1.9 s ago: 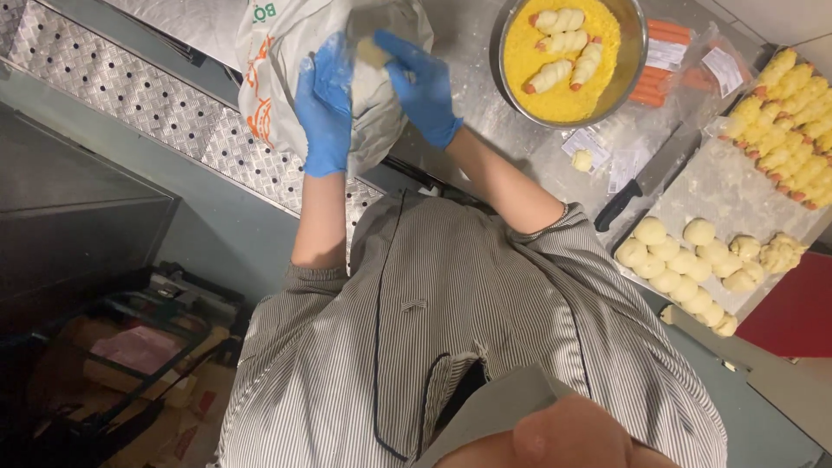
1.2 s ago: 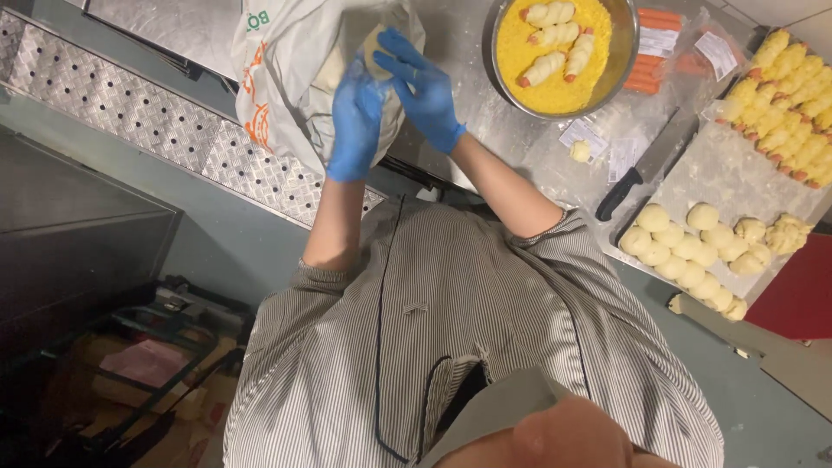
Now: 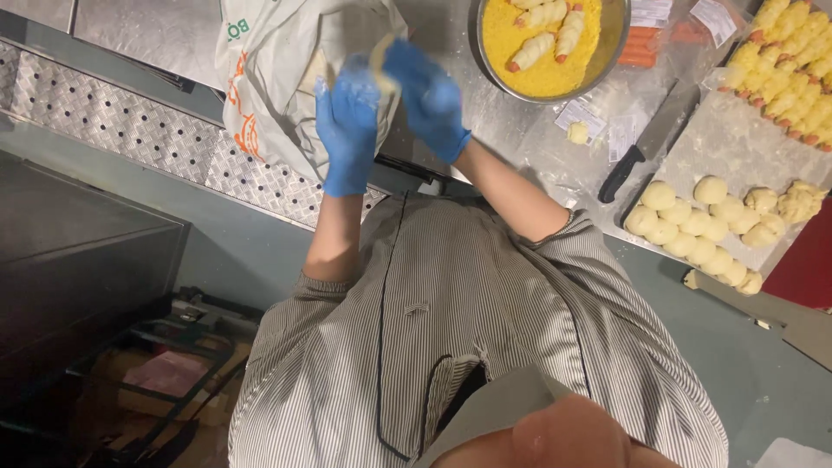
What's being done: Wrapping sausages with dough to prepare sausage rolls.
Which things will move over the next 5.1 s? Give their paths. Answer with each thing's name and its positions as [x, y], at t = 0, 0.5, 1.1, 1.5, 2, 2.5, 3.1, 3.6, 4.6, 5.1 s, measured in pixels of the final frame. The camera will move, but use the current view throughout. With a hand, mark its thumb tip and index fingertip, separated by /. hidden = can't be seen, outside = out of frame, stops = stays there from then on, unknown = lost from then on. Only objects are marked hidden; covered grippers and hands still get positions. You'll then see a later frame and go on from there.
pale dough piece: [382, 62] [467, 76] [627, 142] [692, 186] [694, 188] [707, 177] [718, 165] [734, 163] [665, 171] [647, 172]
left hand: [320, 80]/[363, 53] [453, 86]/[459, 44] [611, 124]/[617, 117] [680, 153]/[699, 146] [690, 173]/[714, 165] [688, 162]/[707, 159] [690, 176]/[724, 150] [703, 156]/[731, 141] [730, 145]/[683, 169] [718, 109]/[674, 143]
right hand: [405, 79]/[386, 59] [489, 84]/[492, 54] [649, 162]/[654, 146] [710, 217]/[722, 201] [710, 217]/[723, 201] [682, 205]/[747, 171] [711, 184]/[736, 174] [743, 202]/[761, 177] [629, 182]/[622, 169] [629, 191]/[610, 186]

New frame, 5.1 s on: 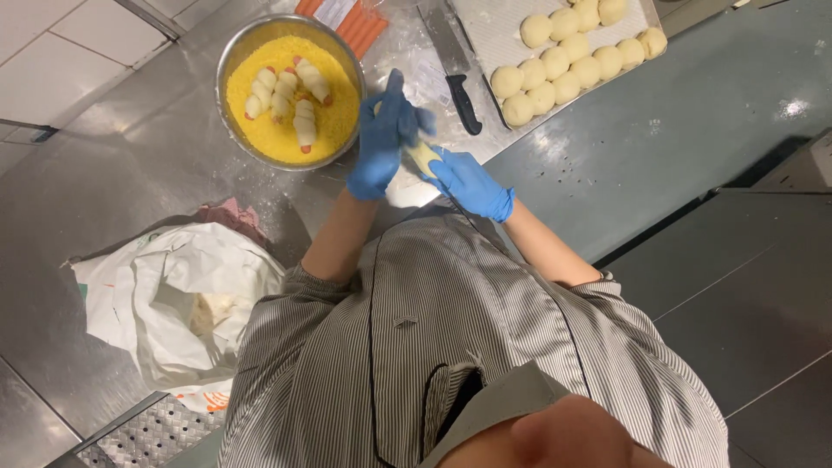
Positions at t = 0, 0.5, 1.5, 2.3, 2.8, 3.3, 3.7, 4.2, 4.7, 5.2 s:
pale dough piece: [420, 152] [434, 136] [541, 110] [521, 102] [470, 115] [455, 128] [461, 144] [434, 150] [419, 162] [415, 133]
orange sausage: hidden hidden hidden [424, 41] [456, 87] [450, 102] [447, 138] [416, 100] [397, 153] [412, 112]
orange sausage: hidden hidden hidden [401, 29] [394, 52] stops
orange sausage: hidden hidden hidden outside [396, 30] stops
left hand: [392, 81]/[403, 126] [356, 31]/[361, 80] outside [425, 42]/[422, 36] [452, 114]/[443, 73] [436, 122]/[440, 90] [443, 150]/[441, 125] [395, 120]/[412, 137] [374, 144]/[395, 170] [399, 135]/[405, 138]
right hand: [431, 170]/[423, 173] [455, 168]/[457, 162] [552, 101]/[521, 108] [508, 109]/[512, 96] [464, 121]/[466, 103] [458, 134]/[463, 134] [470, 151]/[477, 141] [462, 193]/[432, 199] [462, 187]/[468, 215] [426, 162]/[431, 162]

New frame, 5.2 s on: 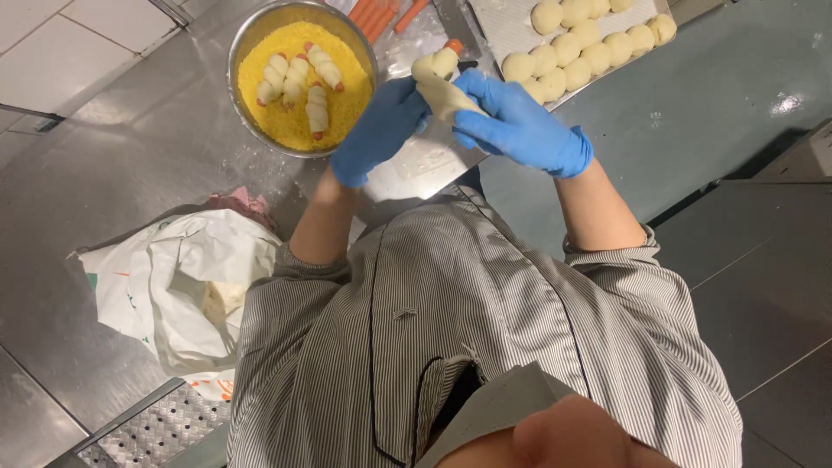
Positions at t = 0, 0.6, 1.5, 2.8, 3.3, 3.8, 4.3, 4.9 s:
pale dough piece: [441, 86] [437, 95] [430, 74] [461, 184] [439, 117] [421, 110] [491, 91] [660, 254]
orange sausage: [437, 66] [432, 85] [426, 73] [454, 185] [449, 121] [428, 102] [499, 88] [662, 247]
left hand: [423, 90]/[428, 96] [434, 127]/[415, 132] [394, 85]/[402, 114] [433, 186]/[430, 181] [425, 88]/[402, 51] [422, 130]/[443, 119] [498, 126]/[505, 119] [646, 265]/[697, 247]
right hand: [455, 112]/[458, 115] [445, 115]/[432, 92] [431, 136]/[437, 143] [447, 149]/[448, 158] [449, 101]/[439, 79] [462, 95]/[461, 82] [519, 114]/[525, 100] [649, 266]/[684, 267]

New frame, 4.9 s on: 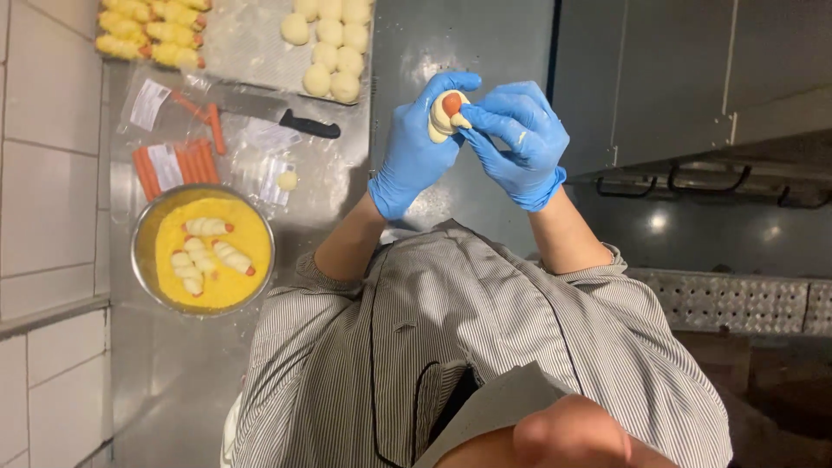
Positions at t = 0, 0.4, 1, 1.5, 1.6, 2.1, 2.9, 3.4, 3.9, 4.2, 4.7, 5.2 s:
pale dough piece: [446, 117] [617, 217] [739, 377] [717, 374] [704, 356] [554, 213] [318, 220] [201, 220] [228, 197] stops
orange sausage: [450, 108] [623, 206] [745, 371] [719, 361] [710, 346] [558, 203] [313, 214] [199, 221] [229, 198] stops
pale dough piece: [295, 29] [295, 29] [295, 29] [295, 29] [295, 29] [295, 29] [295, 29] [295, 29] [295, 29] [295, 29] [295, 29] [292, 6]
left hand: [470, 122]/[472, 79] [662, 243]/[678, 223] [790, 426]/[807, 416] [773, 426]/[781, 414] [757, 406]/[770, 397] [598, 250]/[592, 232] [305, 223]/[322, 212] [205, 232]/[184, 229] [251, 295]/[264, 293] [291, 353]/[308, 364] [222, 239]/[200, 231] [220, 134]/[200, 127]
right hand: [460, 126]/[468, 107] [666, 246]/[691, 252] [786, 429]/[821, 448] [771, 441]/[831, 454] [744, 415]/[793, 422] [583, 252]/[611, 228] [296, 225]/[249, 200] [232, 145]/[221, 162] [248, 187]/[215, 184] [234, 233]/[207, 234] [278, 121]/[252, 114] outside

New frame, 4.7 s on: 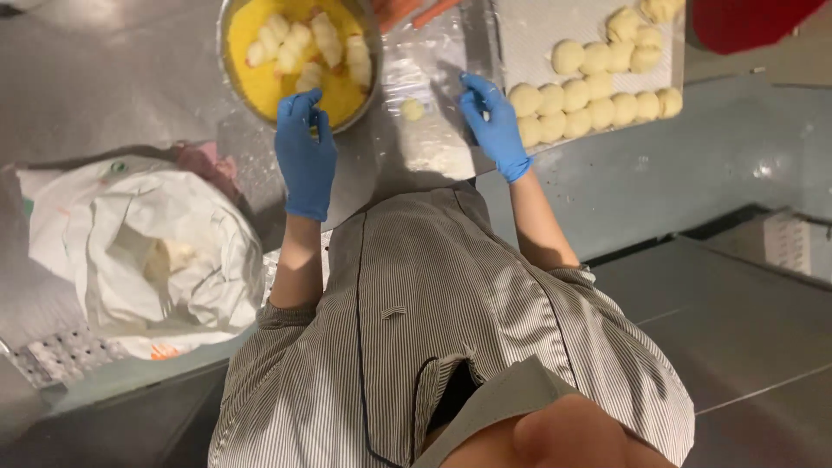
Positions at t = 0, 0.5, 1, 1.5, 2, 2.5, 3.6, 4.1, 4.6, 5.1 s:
pale dough piece: [568, 56] [574, 55] [600, 28] [446, 53] [324, 128] [195, 214] [160, 253] [169, 216] [149, 220] [157, 237]
left hand: [319, 114]/[317, 90] [433, 76]/[433, 53] [406, 106]/[401, 91] [237, 218]/[229, 214] [196, 220]/[194, 220] [172, 248]/[159, 237] [148, 284]/[140, 262] [162, 241]/[167, 224] [127, 300]/[128, 268] [119, 305]/[123, 266]
right hand: [462, 107]/[460, 76] [587, 69]/[595, 39] [606, 33]/[607, 16] [463, 71]/[444, 41] [338, 150]/[308, 117] [200, 232]/[169, 216] [161, 264]/[130, 263] [180, 238]/[151, 226] [156, 249]/[123, 246] [164, 266]/[129, 272]

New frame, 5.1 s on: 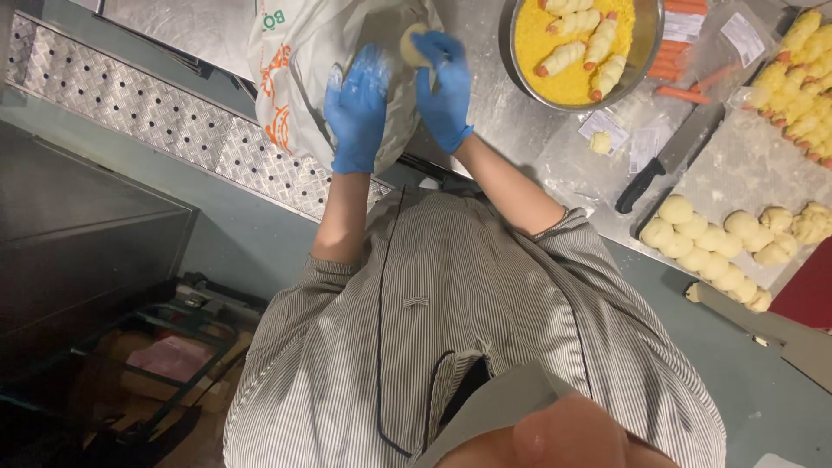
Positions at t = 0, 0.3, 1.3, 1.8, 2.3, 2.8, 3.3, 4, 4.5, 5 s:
pale dough piece: [415, 45] [397, 55] [428, 34] [535, 71] [698, 215] [747, 324] [758, 325] [795, 296] [803, 279] [779, 278]
left hand: [333, 63]/[373, 39] [387, 70]/[388, 50] [330, 64]/[350, 51] [530, 71]/[523, 54] [684, 197]/[705, 191] [749, 301]/[761, 300] [783, 305]/[792, 310] [775, 289]/[792, 282] [771, 271]/[809, 264] [797, 263]/[807, 256]
right hand: [412, 69]/[399, 46] [417, 63]/[406, 38] [448, 50]/[444, 16] [546, 89]/[558, 52] [703, 236]/[723, 222] [748, 352]/[772, 348] [747, 345]/[766, 335] [763, 308]/[820, 307] [801, 293]/outside [779, 293]/[783, 285]

